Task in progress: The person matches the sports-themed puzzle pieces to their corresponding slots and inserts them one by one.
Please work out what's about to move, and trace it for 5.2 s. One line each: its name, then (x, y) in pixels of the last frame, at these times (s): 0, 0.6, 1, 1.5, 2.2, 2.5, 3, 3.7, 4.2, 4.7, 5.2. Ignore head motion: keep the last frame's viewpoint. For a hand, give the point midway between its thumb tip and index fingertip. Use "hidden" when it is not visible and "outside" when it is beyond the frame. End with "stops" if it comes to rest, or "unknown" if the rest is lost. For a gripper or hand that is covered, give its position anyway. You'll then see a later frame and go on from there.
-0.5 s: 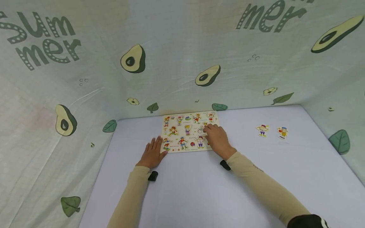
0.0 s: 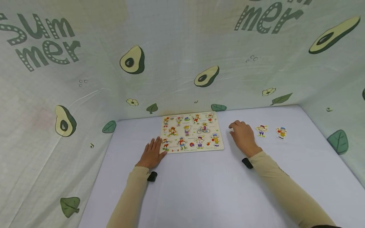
puzzle piece of child in white shirt and purple shorts: (261, 131) hidden hidden hidden (254, 132) (243, 133) (227, 137) (208, 140) (200, 142) stops
right hand: (233, 131) (257, 130) (262, 130) (263, 130) (259, 130) (247, 131) (229, 135) (208, 140) (201, 141) (199, 142) (209, 138)

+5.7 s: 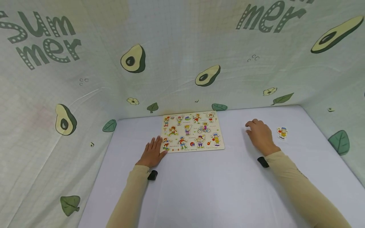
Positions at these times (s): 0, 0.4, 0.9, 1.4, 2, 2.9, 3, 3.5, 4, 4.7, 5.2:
puzzle piece of child in yellow with blue cap and red ball: (282, 133) (282, 133) (282, 133) (282, 132) (279, 133) (246, 132) (243, 134) (227, 138) (218, 139) stops
right hand: (250, 130) (276, 131) (285, 133) (290, 133) (287, 131) (250, 132) (247, 133) (230, 137) (219, 138) (218, 139) (218, 141)

